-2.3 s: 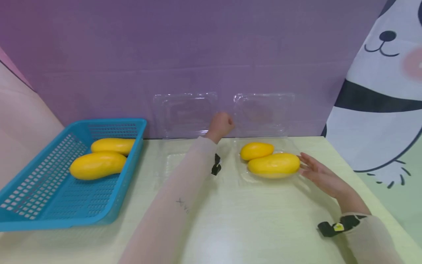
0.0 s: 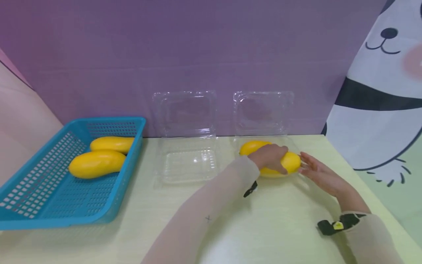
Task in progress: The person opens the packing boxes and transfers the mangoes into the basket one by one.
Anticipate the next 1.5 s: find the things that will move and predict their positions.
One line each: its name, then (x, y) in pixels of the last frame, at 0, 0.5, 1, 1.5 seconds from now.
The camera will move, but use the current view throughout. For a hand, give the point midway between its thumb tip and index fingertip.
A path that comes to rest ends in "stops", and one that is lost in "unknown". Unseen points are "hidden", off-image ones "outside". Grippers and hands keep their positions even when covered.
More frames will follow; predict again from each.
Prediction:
large yellow mango: (275, 164) (276, 161) (275, 155) (260, 150)
left hand: (288, 164) (287, 163) (284, 157) (270, 150)

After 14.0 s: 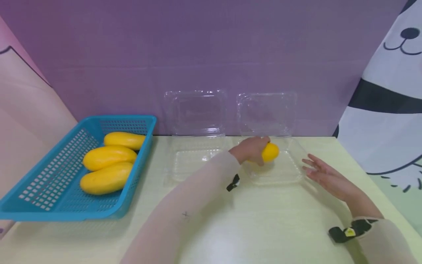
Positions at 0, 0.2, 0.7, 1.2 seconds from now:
small yellow mango: (264, 153) (266, 151) (260, 146) (247, 146)
left hand: (267, 154) (268, 152) (262, 147) (247, 148)

